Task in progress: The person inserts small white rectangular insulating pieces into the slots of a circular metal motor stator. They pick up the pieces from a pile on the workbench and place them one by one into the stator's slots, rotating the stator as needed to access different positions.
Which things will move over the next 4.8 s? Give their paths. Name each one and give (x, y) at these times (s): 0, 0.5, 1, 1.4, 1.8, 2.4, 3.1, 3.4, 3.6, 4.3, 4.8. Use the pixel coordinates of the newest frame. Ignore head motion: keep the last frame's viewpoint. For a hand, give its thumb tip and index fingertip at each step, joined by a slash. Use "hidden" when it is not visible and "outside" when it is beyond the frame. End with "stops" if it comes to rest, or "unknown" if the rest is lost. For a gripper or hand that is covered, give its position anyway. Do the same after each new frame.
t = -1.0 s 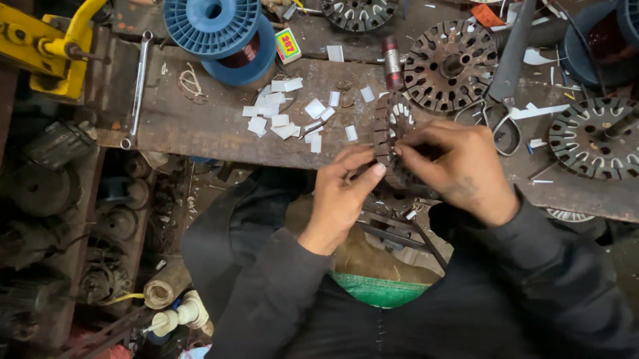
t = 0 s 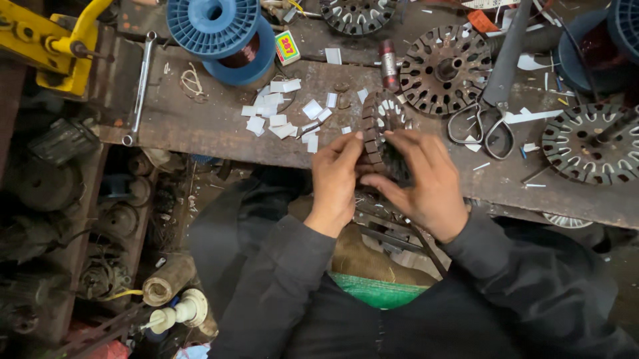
slotted circular metal stator with white inserts: (386, 138) (435, 117) (441, 117) (438, 132) (395, 164) (392, 161) (397, 162) (425, 145) (446, 131) (438, 133) (415, 150)
left hand: (359, 139)/(368, 138) (418, 130)/(409, 86) (437, 128)/(437, 70) (427, 141)/(433, 108) (376, 160)/(390, 138) (366, 158)/(389, 131) (368, 152)/(385, 133) (412, 148)/(425, 103) (432, 135)/(447, 91) (427, 135)/(438, 102) (400, 143)/(417, 114)
right hand: (373, 176)/(391, 136) (454, 134)/(457, 112) (452, 138)/(456, 111) (436, 154)/(447, 119) (391, 177)/(409, 150) (394, 183)/(406, 154) (395, 179)/(411, 157) (418, 165)/(437, 136) (433, 156)/(451, 123) (430, 159)/(451, 121) (411, 169)/(434, 138)

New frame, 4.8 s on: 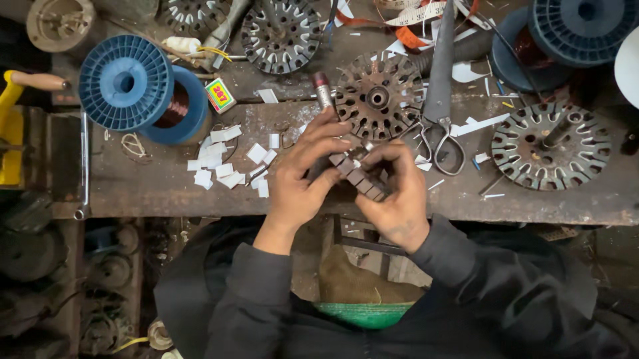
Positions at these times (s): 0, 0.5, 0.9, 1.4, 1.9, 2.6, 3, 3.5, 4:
slotted circular metal stator with white inserts: (357, 175) (344, 177) (345, 178) (348, 178) (347, 172) (345, 173) (346, 174) (343, 169) (333, 172)
left hand: (341, 171)/(348, 143) (333, 180)/(334, 145) (329, 165)/(328, 149) (334, 166)/(332, 149) (338, 165)/(333, 143) (335, 162)/(333, 142) (334, 165)/(332, 142) (336, 177)/(327, 127) (313, 176)/(319, 139)
right hand: (361, 191)/(374, 158) (349, 200)/(357, 168) (348, 196)/(361, 163) (351, 196)/(358, 164) (352, 191)/(361, 158) (346, 191)/(359, 159) (349, 191)/(359, 157) (347, 194)/(352, 159) (334, 206)/(337, 170)

